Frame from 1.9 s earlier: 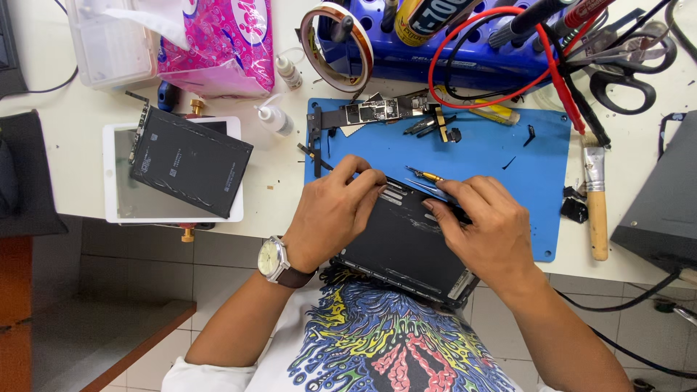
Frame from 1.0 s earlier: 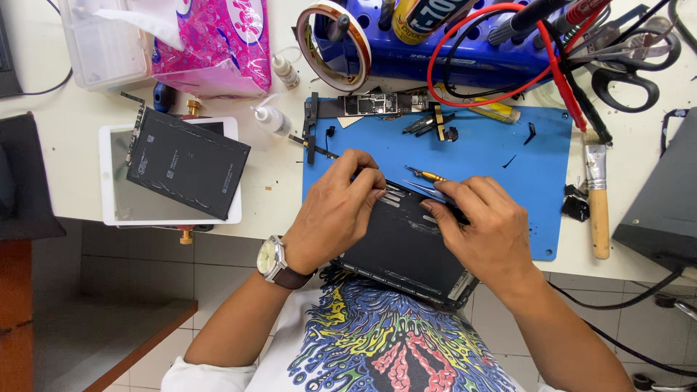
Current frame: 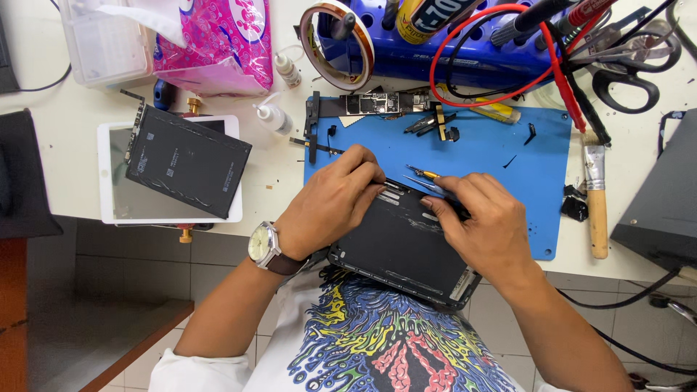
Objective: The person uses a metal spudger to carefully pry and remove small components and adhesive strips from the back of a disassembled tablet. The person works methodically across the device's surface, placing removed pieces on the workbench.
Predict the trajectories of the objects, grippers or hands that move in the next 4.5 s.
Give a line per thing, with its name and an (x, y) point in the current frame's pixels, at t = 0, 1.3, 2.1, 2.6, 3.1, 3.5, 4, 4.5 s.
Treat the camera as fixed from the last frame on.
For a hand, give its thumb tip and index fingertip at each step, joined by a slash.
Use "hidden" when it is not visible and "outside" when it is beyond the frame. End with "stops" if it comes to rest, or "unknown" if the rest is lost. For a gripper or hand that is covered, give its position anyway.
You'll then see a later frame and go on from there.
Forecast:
left hand: (378, 185)/(376, 184) (390, 188)/(386, 192) (385, 185)/(380, 194) (387, 195)/(384, 201) (395, 200)/(389, 203) (394, 208)/(389, 210) (382, 193)/(378, 194) (370, 185)/(370, 180)

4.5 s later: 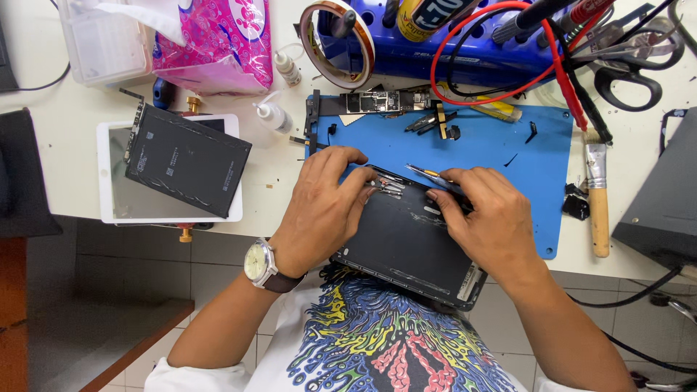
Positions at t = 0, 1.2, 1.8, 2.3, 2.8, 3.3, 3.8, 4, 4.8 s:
black tablet back housing: (411, 236) (407, 236) (410, 234) (415, 233) (411, 234) (416, 238) (427, 237) (428, 234) (424, 225)
metal tweezers: (442, 184) (428, 189) (419, 195) (422, 195) (416, 192) (420, 188) (424, 189) (423, 187) (421, 212)
left hand: (371, 184)/(371, 179) (381, 166)/(377, 167) (363, 184)/(368, 170) (377, 200)/(385, 181) (364, 270)/(376, 215) (373, 280)/(378, 218) (379, 278)/(384, 204) (380, 280)/(381, 208) (381, 280)/(371, 222)
right hand: (436, 189)/(443, 176) (431, 197)/(430, 180) (418, 200)/(416, 190) (416, 195)/(415, 183) (413, 198)/(410, 180) (421, 201)/(411, 181) (426, 199)/(406, 178) (424, 197)/(413, 182) (419, 217)/(420, 181)

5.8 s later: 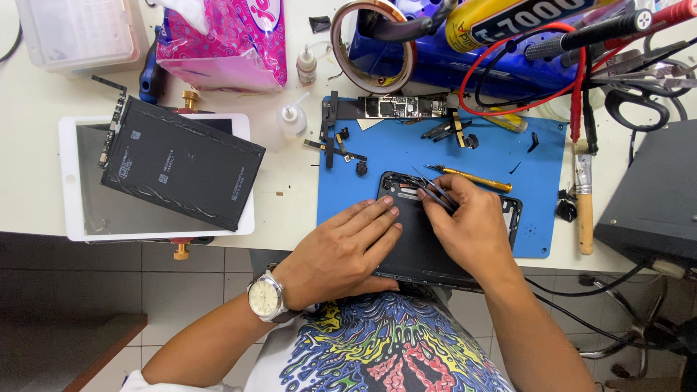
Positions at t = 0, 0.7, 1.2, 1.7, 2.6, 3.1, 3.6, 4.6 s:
metal tweezers: (437, 194) (426, 196) (436, 193) (437, 190) (434, 196) (458, 182) (468, 164) (494, 158)
left hand: (401, 284)/(401, 226) (399, 286)/(402, 221) (401, 287)/(404, 222) (407, 289)/(406, 222) (408, 291)/(411, 216) (410, 294)/(408, 222) (410, 293)/(406, 224) (417, 293)/(409, 231)
right hand: (425, 194)/(427, 190) (423, 202)/(425, 199) (427, 198)/(426, 189) (429, 193)/(424, 186) (432, 204)/(425, 198) (441, 193)/(434, 196) (446, 191)/(439, 194) (468, 172)/(460, 180)

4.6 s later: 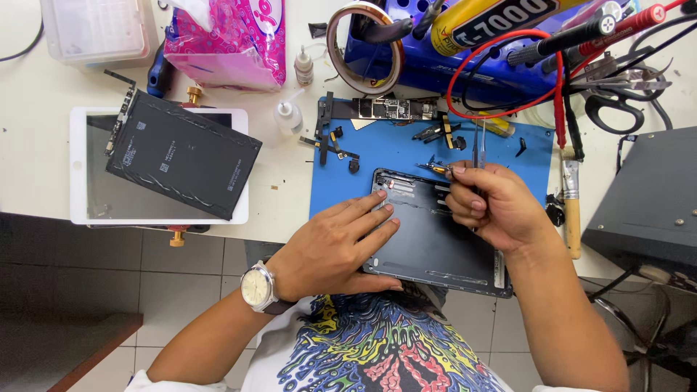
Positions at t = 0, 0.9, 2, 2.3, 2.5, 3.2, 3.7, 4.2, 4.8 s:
black tablet back housing: (438, 233) (435, 237) (424, 230) stops
metal tweezers: (479, 158) (481, 170) (430, 195) (420, 190) (422, 188) (428, 186) (420, 191) (418, 184) (419, 182)
left hand: (402, 284)/(396, 224) (394, 290)/(387, 222) (383, 274)/(386, 211) (390, 207)/(393, 181) (392, 187)/(394, 177) (376, 157)/(378, 151) (376, 206)/(372, 179) (361, 279)/(375, 210) (375, 273)/(381, 230)
right hand: (456, 172)/(447, 179) (463, 184)/(474, 203) (420, 200)/(420, 195) (409, 193)/(412, 187) (411, 192)/(414, 195) (420, 189)/(416, 193) (416, 189)/(411, 192) (413, 188)/(412, 195) (416, 192)/(414, 184)

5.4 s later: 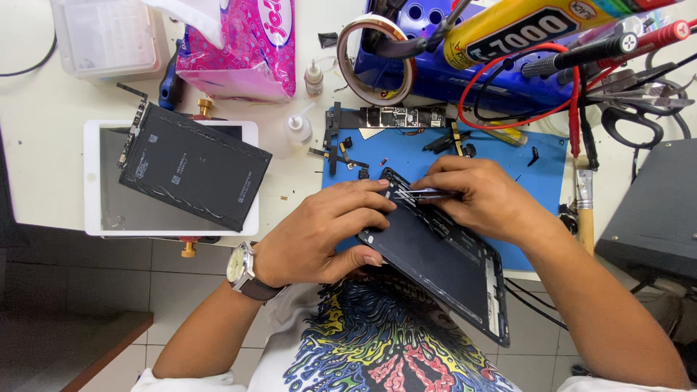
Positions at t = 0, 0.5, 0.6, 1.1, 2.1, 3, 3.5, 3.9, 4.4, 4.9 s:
black tablet back housing: (436, 253) (428, 257) (427, 256) (420, 260) (422, 261) (432, 256) (433, 246) stops
metal tweezers: (428, 194) (417, 206) (416, 208) (405, 215) (422, 181) (413, 210) (413, 222) (421, 222) (438, 188) (440, 173)
left hand: (387, 261)/(388, 229) (380, 261)/(378, 230) (379, 261)/(377, 230) (368, 248)/(374, 217) (359, 232)/(372, 207) (376, 271)/(379, 206) (390, 231)/(395, 203) (390, 221)/(396, 199) (386, 221)/(395, 203) (375, 201)/(372, 193)
right hand: (424, 195)/(414, 190) (432, 186)/(413, 197) (431, 186)/(415, 199) (417, 193)/(412, 198) (418, 177)/(409, 183) (425, 190)/(421, 196) (423, 194)/(417, 197) (431, 193)/(425, 195) (432, 187)/(426, 187) (429, 174)/(421, 172)

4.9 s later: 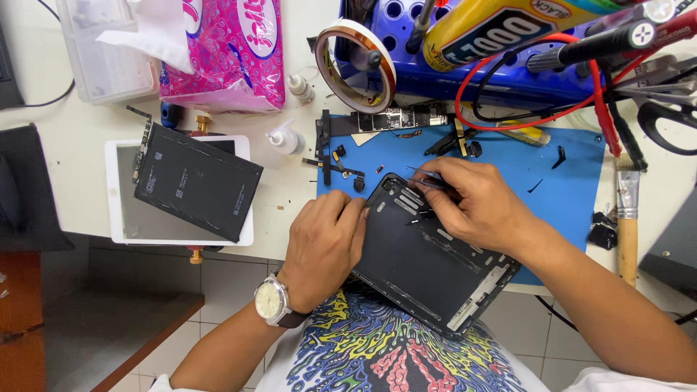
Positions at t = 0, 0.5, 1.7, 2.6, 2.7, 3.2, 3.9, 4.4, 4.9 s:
black tablet back housing: (429, 257) (434, 262) (440, 295) (418, 237) (416, 235) (413, 234) (402, 233) stops
metal tweezers: (433, 182) (448, 176) (458, 162) (405, 182) (406, 181) (407, 173) (395, 175) (391, 178) (398, 177)
left hand: (365, 210)/(363, 201) (377, 206)/(372, 199) (359, 189)/(376, 200) (350, 194)/(366, 190) (352, 193)/(366, 189) (359, 190)/(367, 185) (358, 193)/(365, 187) stops
right hand: (422, 182)/(413, 180) (432, 176)/(425, 181) (435, 184)/(427, 188) (397, 179)/(397, 172) (397, 179)/(397, 173) (404, 173)/(401, 172) (390, 177)/(388, 170) (403, 184)/(392, 170) (402, 174)/(391, 171)

